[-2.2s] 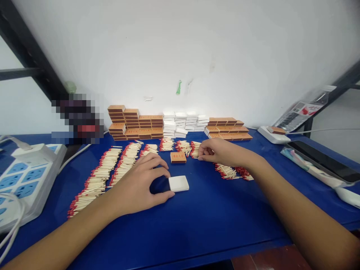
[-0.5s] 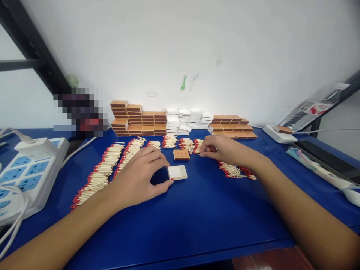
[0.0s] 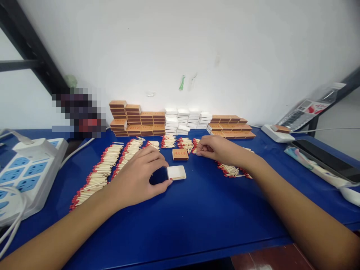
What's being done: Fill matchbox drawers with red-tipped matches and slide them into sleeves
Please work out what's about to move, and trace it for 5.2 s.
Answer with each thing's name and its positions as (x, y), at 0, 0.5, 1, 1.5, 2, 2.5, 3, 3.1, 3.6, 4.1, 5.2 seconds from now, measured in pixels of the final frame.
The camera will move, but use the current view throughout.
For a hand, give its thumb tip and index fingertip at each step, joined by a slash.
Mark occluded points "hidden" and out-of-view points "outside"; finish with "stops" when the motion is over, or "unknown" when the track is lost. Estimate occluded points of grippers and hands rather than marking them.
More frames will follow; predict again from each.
red-tipped match: hidden hidden hidden hidden (196, 152) (181, 164) (178, 174) hidden hidden hidden hidden
right hand: (197, 152)/(202, 155) (195, 151)/(200, 154) (196, 151)/(201, 155) (198, 151)/(199, 154) (198, 151)/(202, 155) (185, 162)/(187, 165) (186, 163)/(186, 167) (193, 151)/(194, 156) (200, 151)/(201, 154) (199, 154)/(201, 155) (199, 157)/(203, 159)

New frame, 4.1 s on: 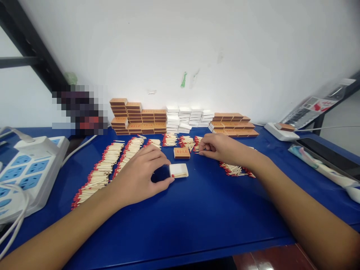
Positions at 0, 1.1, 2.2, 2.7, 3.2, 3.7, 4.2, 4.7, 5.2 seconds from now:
red-tipped match: hidden (200, 156) (181, 174) (179, 173) (179, 171) hidden hidden hidden hidden
red-tipped match: hidden hidden hidden hidden hidden hidden (198, 150) (199, 149) (179, 171)
right hand: (201, 152)/(203, 153) (200, 155)/(205, 157) (186, 169)/(188, 171) (183, 171)/(185, 175) (201, 150)/(204, 152) (199, 150)/(203, 154) (199, 149)/(201, 152) (197, 148)/(202, 152) (180, 169)/(183, 173)

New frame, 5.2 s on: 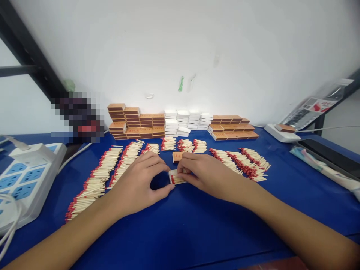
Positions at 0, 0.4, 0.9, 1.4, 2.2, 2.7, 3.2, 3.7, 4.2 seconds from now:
red-tipped match: hidden hidden hidden (198, 152) (199, 150) (176, 174) hidden hidden hidden
right hand: (179, 174)/(183, 178) (199, 147)/(200, 151) (200, 152)/(201, 154) (201, 152)/(201, 154) (200, 150)/(204, 154) (182, 171)/(184, 176) (193, 150)/(194, 155) (200, 151)/(200, 154) (201, 151)/(202, 155)

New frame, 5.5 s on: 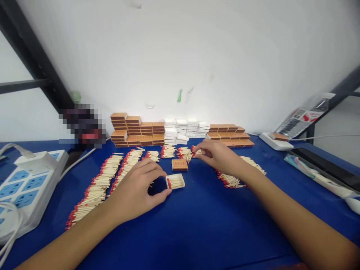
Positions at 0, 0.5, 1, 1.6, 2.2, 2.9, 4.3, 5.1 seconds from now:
red-tipped match: hidden hidden (204, 163) (202, 164) (179, 181) hidden hidden hidden
right hand: (197, 154)/(195, 155) (193, 159)/(193, 163) (206, 158)/(206, 161) (203, 162)/(207, 165) (180, 180)/(181, 183) (204, 161)/(206, 164) (193, 161)/(195, 165) (205, 159)/(205, 162)

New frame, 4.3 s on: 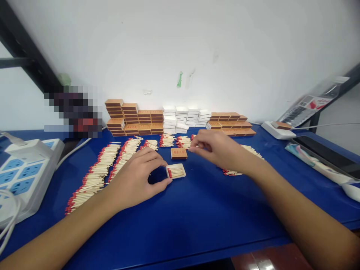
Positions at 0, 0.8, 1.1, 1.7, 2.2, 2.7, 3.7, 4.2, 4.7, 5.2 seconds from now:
white matchbox drawer: (176, 172) (175, 172) (175, 171) (176, 173) (175, 172) (176, 171) (172, 166) (172, 166) (176, 172) (175, 171)
red-tipped match: hidden (203, 148) (201, 148) (176, 169) hidden hidden hidden hidden hidden hidden
red-tipped match: hidden hidden hidden hidden hidden (200, 147) (189, 177) (187, 169) (176, 170) hidden
left hand: (171, 177)/(169, 169) (169, 177)/(168, 169) (169, 177)/(168, 169) (171, 178)/(170, 171) (170, 177)/(168, 170) (169, 177)/(168, 170) (167, 172)/(165, 164) (166, 171)/(164, 164) (171, 177)/(170, 171) (168, 176)/(167, 169)
right hand: (192, 149)/(194, 153) (204, 148)/(204, 151) (201, 148)/(204, 151) (179, 166)/(178, 170) (207, 144)/(206, 146) (206, 144)/(205, 149) (187, 170)/(193, 166) (188, 167)/(193, 169) (177, 168)/(181, 170) (201, 146)/(201, 147)

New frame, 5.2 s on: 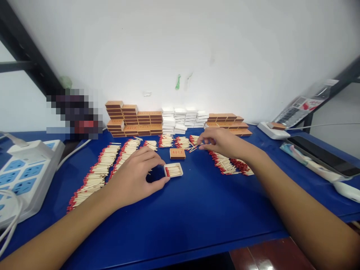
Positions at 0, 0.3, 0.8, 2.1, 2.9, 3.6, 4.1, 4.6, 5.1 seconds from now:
red-tipped match: (193, 149) (192, 151) (186, 152) hidden hidden hidden hidden hidden hidden
red-tipped match: hidden hidden hidden (191, 151) (174, 167) hidden hidden hidden hidden
right hand: (200, 146)/(199, 147) (193, 151)/(193, 152) (186, 152)/(187, 156) (193, 149)/(194, 152) (176, 166)/(177, 172) (201, 142)/(200, 144) (202, 146)/(202, 149) (205, 147)/(204, 150) (198, 150)/(198, 154)

